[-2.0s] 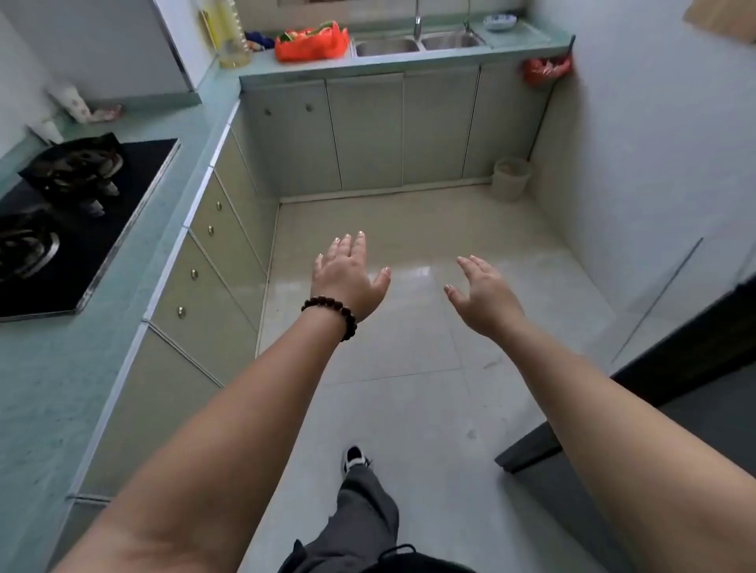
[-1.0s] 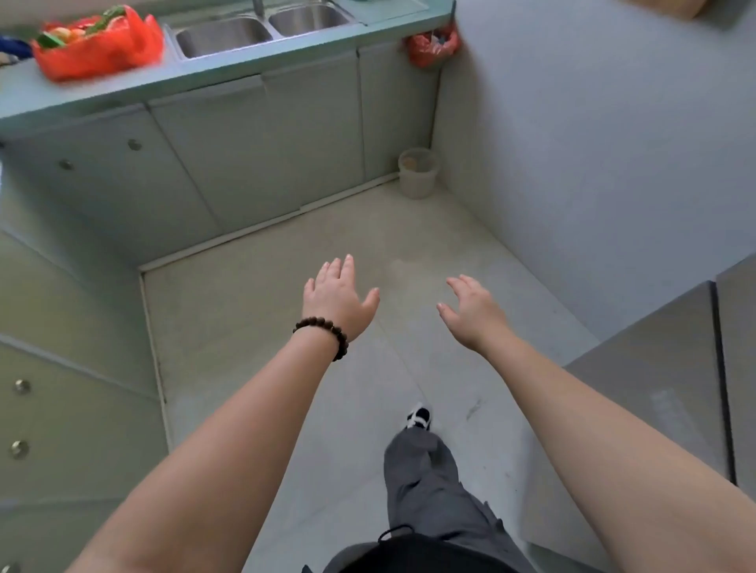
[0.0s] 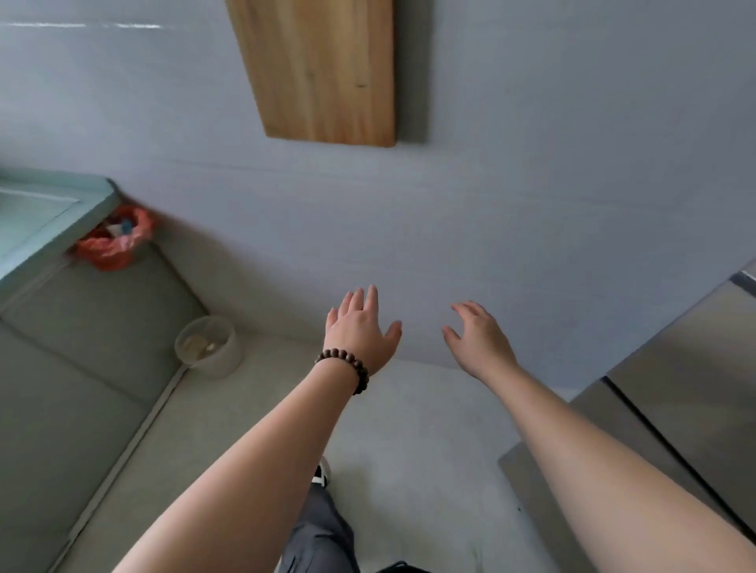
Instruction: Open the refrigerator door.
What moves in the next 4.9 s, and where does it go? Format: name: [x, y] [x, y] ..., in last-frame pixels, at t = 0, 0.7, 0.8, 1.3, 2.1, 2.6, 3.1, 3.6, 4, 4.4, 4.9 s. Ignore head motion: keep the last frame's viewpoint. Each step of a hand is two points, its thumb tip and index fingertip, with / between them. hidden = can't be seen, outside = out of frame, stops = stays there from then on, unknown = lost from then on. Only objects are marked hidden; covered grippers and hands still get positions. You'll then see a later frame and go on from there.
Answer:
left hand: [398, 317]/[369, 280] [505, 247]/[515, 215] [511, 243]/[522, 210] [524, 234]/[539, 199] [549, 301]/[581, 260] [619, 454]/[696, 408] outside outside outside unknown
right hand: [445, 326]/[455, 305] [544, 290]/[576, 288] [557, 286]/[594, 283] [708, 254]/outside [724, 380]/[718, 370] outside unknown

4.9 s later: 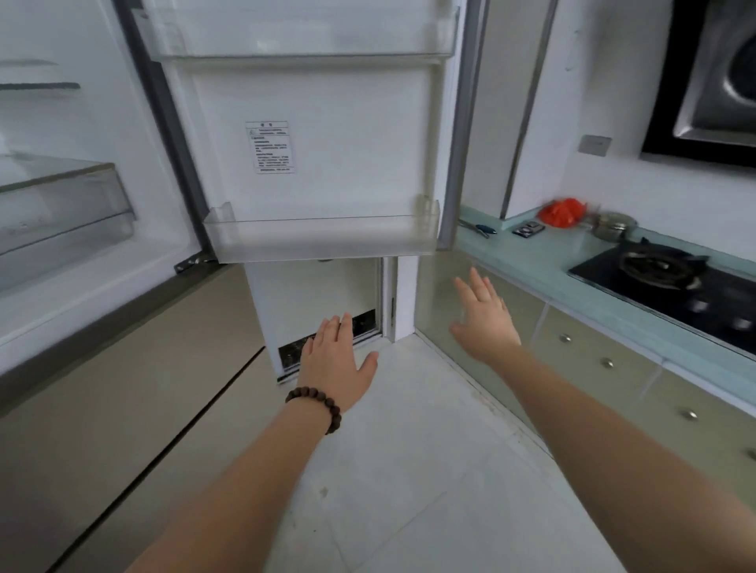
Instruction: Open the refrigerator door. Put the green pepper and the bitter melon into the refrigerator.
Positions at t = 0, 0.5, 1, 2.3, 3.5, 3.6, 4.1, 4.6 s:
left hand: [371, 346]/[344, 308] [486, 431]/[469, 381] outside unknown
right hand: [458, 322]/[461, 273] [558, 470]/[586, 431] outside unknown

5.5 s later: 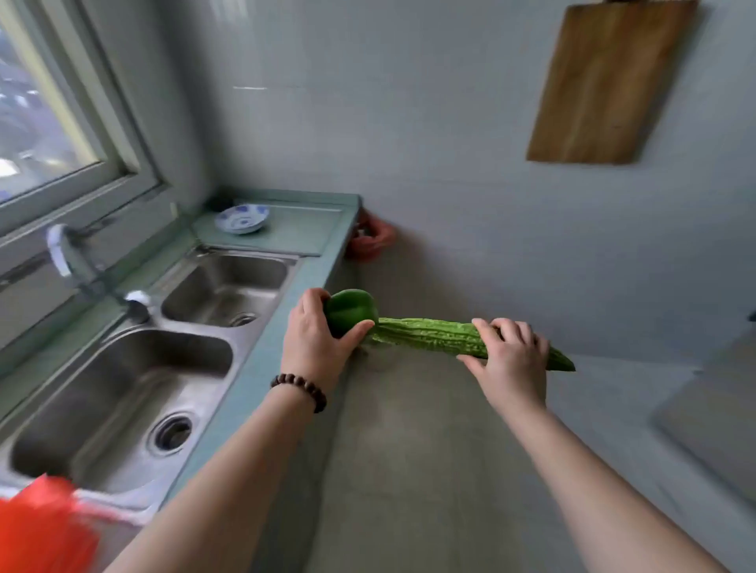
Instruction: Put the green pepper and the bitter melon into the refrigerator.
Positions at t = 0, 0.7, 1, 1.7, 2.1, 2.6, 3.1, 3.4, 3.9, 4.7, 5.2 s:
green bell pepper: [350, 313] [704, 266] outside outside outside outside outside outside outside outside outside
long green bitter melon: [463, 339] outside outside outside outside outside outside stops
left hand: [369, 322]/[330, 299] [720, 284]/[680, 254] outside outside outside outside outside outside outside outside outside
right hand: [461, 359]/[478, 326] outside outside outside outside outside outside outside outside outside outside

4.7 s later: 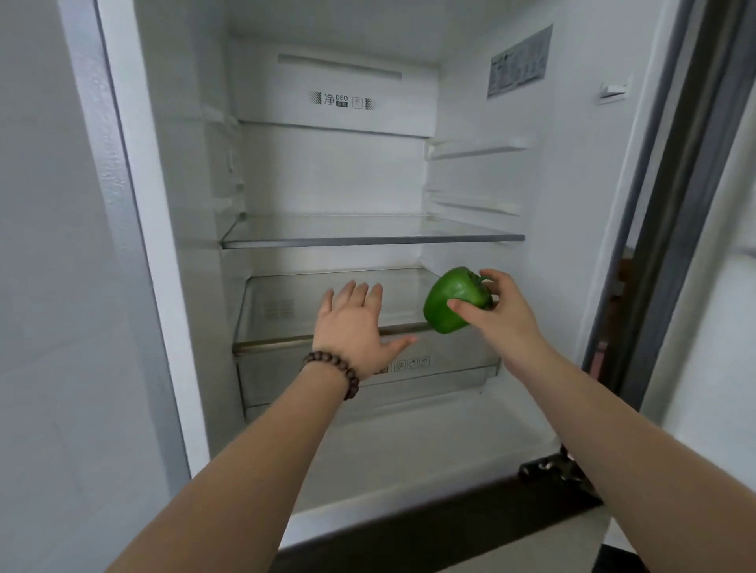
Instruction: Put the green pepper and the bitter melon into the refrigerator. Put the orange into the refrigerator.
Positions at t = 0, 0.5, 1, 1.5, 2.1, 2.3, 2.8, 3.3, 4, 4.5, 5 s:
green bell pepper: [456, 300] [421, 263] [413, 257] stops
left hand: [416, 332]/[376, 280] [411, 336]/[369, 318] [409, 334]/[369, 317] [410, 336]/[370, 317] [464, 370]/[440, 327] [623, 468]/[575, 384] unknown
right hand: [448, 300]/[474, 268] [410, 265]/[428, 248] [400, 258]/[425, 244] [413, 258]/[445, 243] [525, 374]/[541, 336] [675, 472]/[684, 420] unknown

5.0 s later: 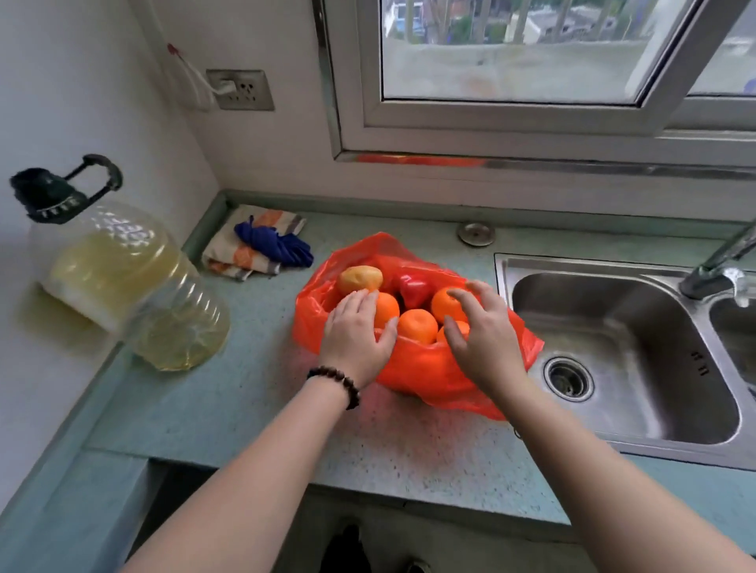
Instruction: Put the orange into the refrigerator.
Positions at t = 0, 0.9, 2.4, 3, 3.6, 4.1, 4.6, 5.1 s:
left hand: [393, 315]/[374, 288] [395, 329]/[386, 298] unknown
right hand: [447, 319]/[451, 293] [433, 305]/[439, 280] unknown

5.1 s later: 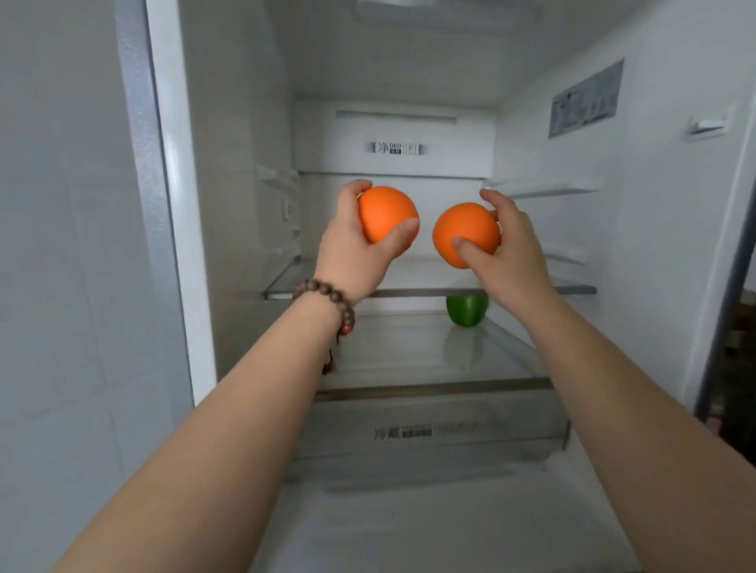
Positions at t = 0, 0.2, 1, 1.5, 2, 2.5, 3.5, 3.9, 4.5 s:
orange: [386, 219] [414, 187] [437, 244] [437, 241] [432, 242] [424, 243] hidden hidden hidden
orange: [465, 235] [476, 199] [474, 245] [474, 241] [476, 241] [476, 241] hidden hidden hidden
left hand: [413, 223]/[371, 182] [432, 206]/[402, 169] [438, 262]/[429, 225] [444, 254]/[422, 209] [491, 228]/[475, 188] [571, 366]/[552, 308] unknown
right hand: [457, 240]/[480, 192] [469, 208]/[482, 169] [469, 246]/[472, 220] [465, 254]/[477, 208] [491, 250]/[494, 223] [591, 409]/[607, 375] unknown

